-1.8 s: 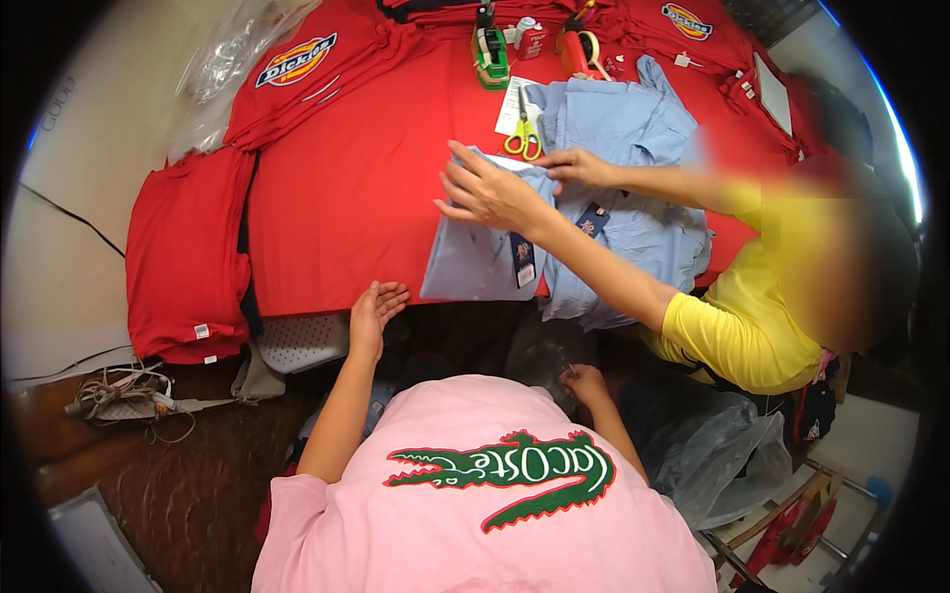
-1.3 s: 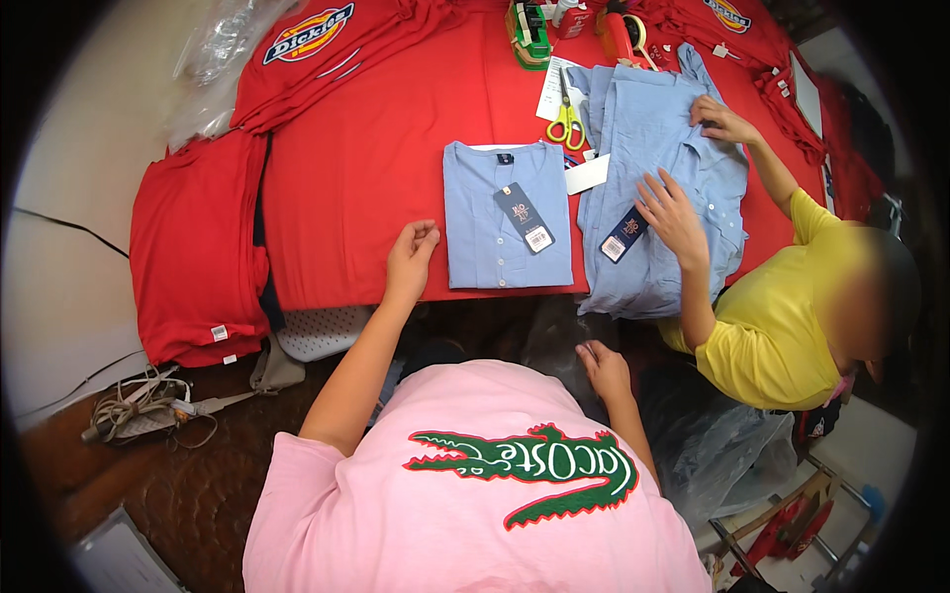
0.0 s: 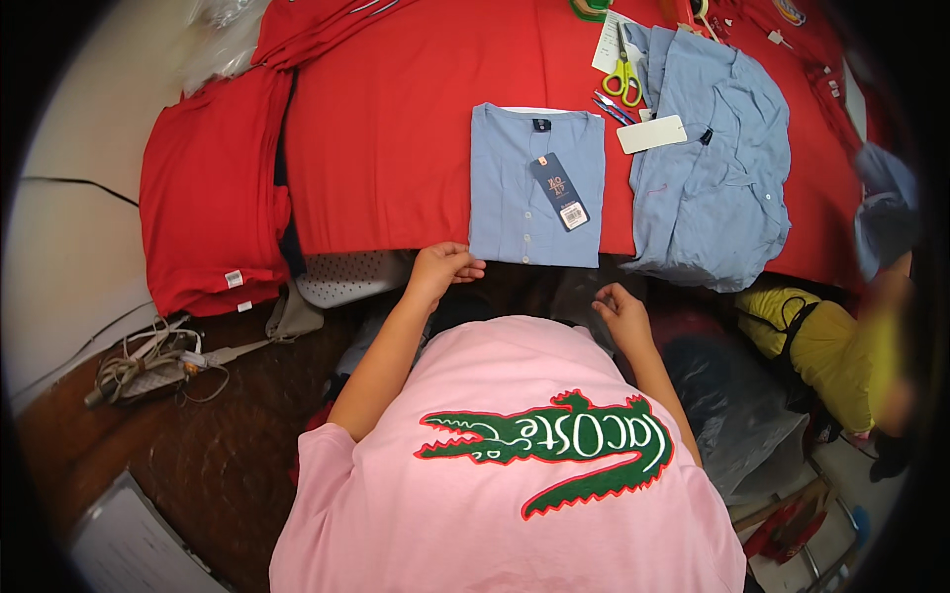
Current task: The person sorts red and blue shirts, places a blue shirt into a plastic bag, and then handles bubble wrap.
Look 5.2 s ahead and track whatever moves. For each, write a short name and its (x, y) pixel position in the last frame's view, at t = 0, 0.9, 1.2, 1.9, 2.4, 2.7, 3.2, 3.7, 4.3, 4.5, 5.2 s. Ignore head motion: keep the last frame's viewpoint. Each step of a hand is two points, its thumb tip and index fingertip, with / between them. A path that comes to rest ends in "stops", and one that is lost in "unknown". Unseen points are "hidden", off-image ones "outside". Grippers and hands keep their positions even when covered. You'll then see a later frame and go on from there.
clear plastic bag: (579, 301) (552, 291) (547, 280) (520, 258) (532, 291) (531, 294) (531, 283) (534, 250) (534, 250) (533, 251) (520, 244)
left hand: (470, 249)/(474, 256) (522, 303)/(520, 303) (492, 270)/(493, 266) (454, 216)/(456, 209) (470, 278)/(470, 271) (467, 280)/(464, 282) (459, 250)/(456, 247) (471, 210)/(465, 204) (499, 232)/(489, 223) (500, 225)/(491, 222) (484, 210)/(479, 201)
right hand: (596, 306)/(604, 299) (609, 277)/(604, 272) (604, 242)/(601, 235) (584, 228)/(584, 224) (591, 250)/(592, 246) (588, 256)/(589, 250) (594, 234)/(599, 228) (596, 214)/(600, 210) (532, 131)/(533, 117) (516, 147)/(513, 136) (581, 233)/(584, 226)

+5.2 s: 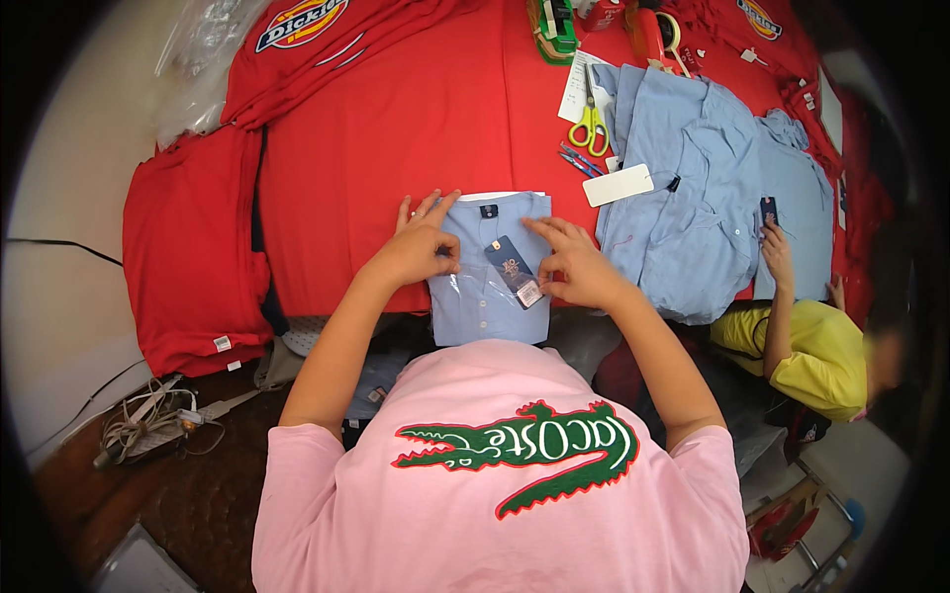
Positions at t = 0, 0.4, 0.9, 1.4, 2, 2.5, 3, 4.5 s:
folded light blue shirt: (490, 271) (486, 264) (470, 272) (170, 151) (389, 216) (397, 146) (395, 144) hidden
clear plastic bag: (490, 304) (496, 290) (495, 271) (401, 72) (435, 182) (454, 174) (457, 185) (455, 190)
left hand: (454, 271)/(448, 263) (452, 252)/(441, 247) (440, 215)/(431, 216) (323, 180)/(300, 182) (458, 276)/(469, 230) (448, 223)/(464, 177) (469, 158)/(472, 118) unknown
right hand: (549, 289)/(551, 282) (552, 245)/(551, 238) (538, 199)/(540, 194) (571, 125)/(588, 116) (482, 299)/(472, 286) (479, 294)/(469, 274) (463, 156)/(476, 115) (517, 290)/(520, 282)

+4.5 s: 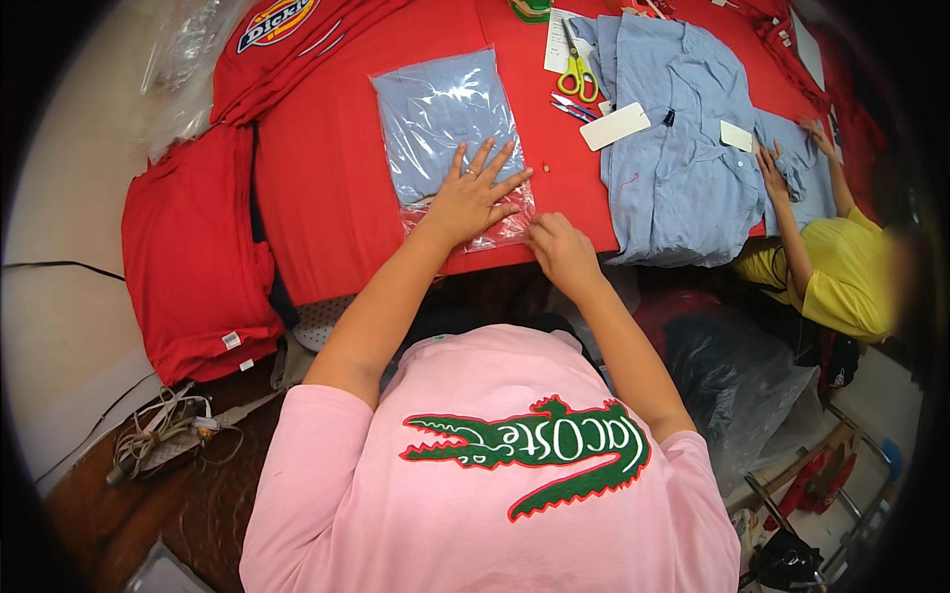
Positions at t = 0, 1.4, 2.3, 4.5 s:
folded light blue shirt: hidden (441, 129) (443, 130) (447, 151)
right hand: (530, 244)/(532, 235) (507, 269)/(500, 256) (463, 286)/(457, 280) (538, 209)/(526, 201)

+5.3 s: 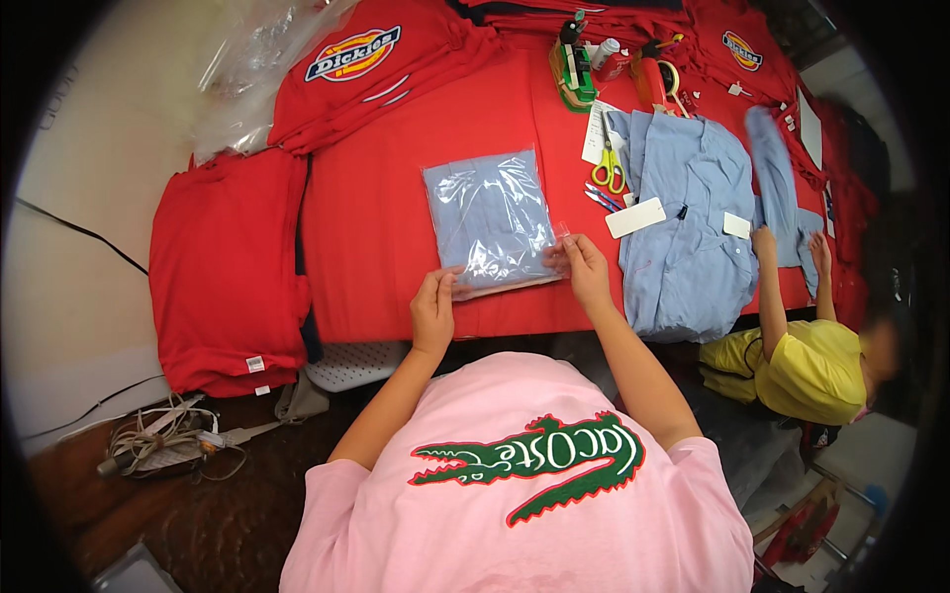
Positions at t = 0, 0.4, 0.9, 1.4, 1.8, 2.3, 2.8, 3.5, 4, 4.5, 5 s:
folded light blue shirt: (491, 222) (483, 223) (483, 218) (482, 212) (481, 213) (471, 229) (372, 129) (360, 55) stops
clear plastic bag: (493, 224) (483, 222) (483, 218) (482, 212) (481, 212) (471, 229) (371, 129) (360, 56) stops
clear plastic bag: hidden hidden hidden hidden hidden hidden hidden hidden hidden (225, 79) (470, 246)
clear plastic bag: hidden hidden hidden hidden hidden hidden hidden hidden (246, 83) (185, 81) (313, 184)
left hand: (450, 277)/(457, 279) (442, 255)/(443, 266) (489, 227)/(488, 190) (490, 214)/(486, 179) (491, 214)/(486, 179) (410, 244)/(463, 263) (326, 149)/(342, 127) (277, 110)/(277, 108) (247, 70)/(239, 74) (265, 83)/(271, 87) (422, 256)/(412, 238)
right hand: (566, 242)/(556, 250) (548, 234)/(546, 238) (512, 225)/(513, 191) (499, 217)/(504, 184) (500, 217)/(504, 183) (486, 175)/(492, 167) (484, 526)/(452, 540) (502, 351)/(479, 267) (481, 186)/(477, 160) (448, 166)/(446, 147) (504, 252)/(497, 251)

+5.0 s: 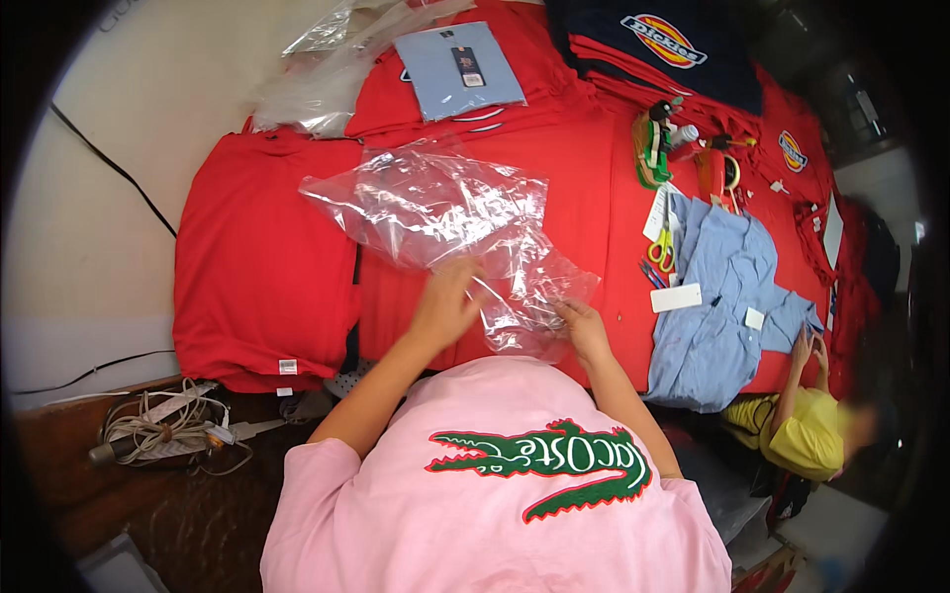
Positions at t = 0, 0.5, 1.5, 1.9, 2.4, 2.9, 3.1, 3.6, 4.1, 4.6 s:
clear plastic bag: (531, 294) (613, 314) (664, 442) (674, 475) (686, 468) (752, 451) (658, 439) (609, 432) hidden hidden
clear plastic bag: (416, 200) (442, 192) (495, 239) (495, 239) (495, 239) (495, 239) (495, 239) (495, 239) (466, 183) (374, 112)
left hand: (489, 295)/(481, 274) (442, 244)/(414, 209) (652, 425)/(648, 416) (674, 466)/(668, 465) (700, 436)/(693, 434) (720, 454)/(710, 454) (611, 459)/(612, 454) (533, 317)/(519, 285) (437, 198)/(404, 201) (342, 126)/(340, 106)
right hand: (557, 304)/(549, 300) (666, 349)/(665, 339) (690, 453)/(689, 441) (722, 463)/(712, 461) (711, 481)/(712, 471) (752, 483)/(754, 478) (669, 474)/(670, 471) (631, 440)/(630, 440) (600, 400)/(601, 401) (589, 394)/(599, 402)

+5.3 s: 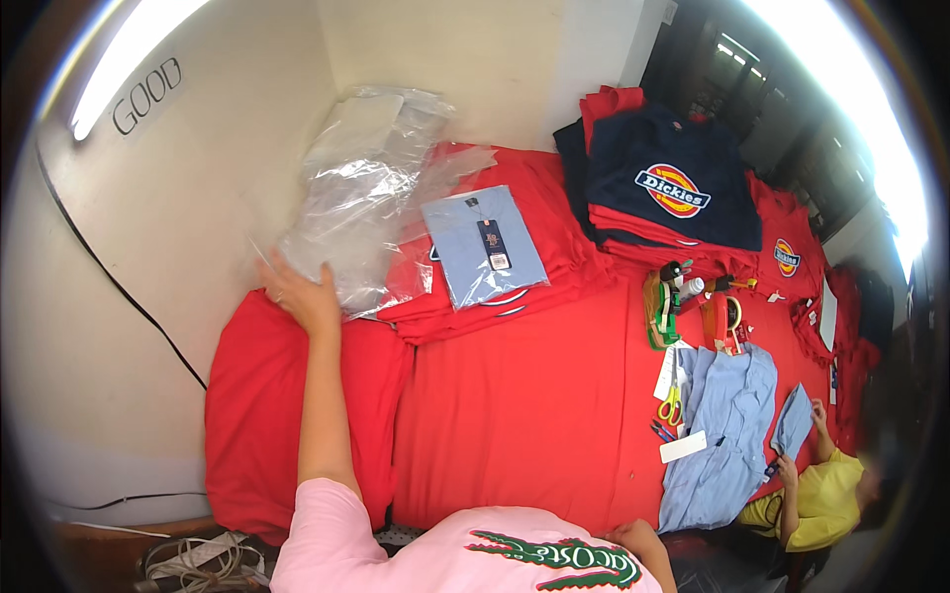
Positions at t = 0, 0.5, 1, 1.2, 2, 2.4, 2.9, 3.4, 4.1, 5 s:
left hand: (325, 263)/(282, 248) (345, 263)/(314, 252) (492, 386)/(483, 341) (538, 490)/(536, 452) (519, 480)/(518, 455) (510, 474)/(506, 452) (505, 471)/(502, 451) stops
right hand: (608, 536)/(611, 542) (607, 535)/(607, 540) (605, 531)/(608, 536) (602, 539)/(603, 540) (624, 588)/(620, 585) outside/(623, 591) (625, 589)/(621, 587) stops

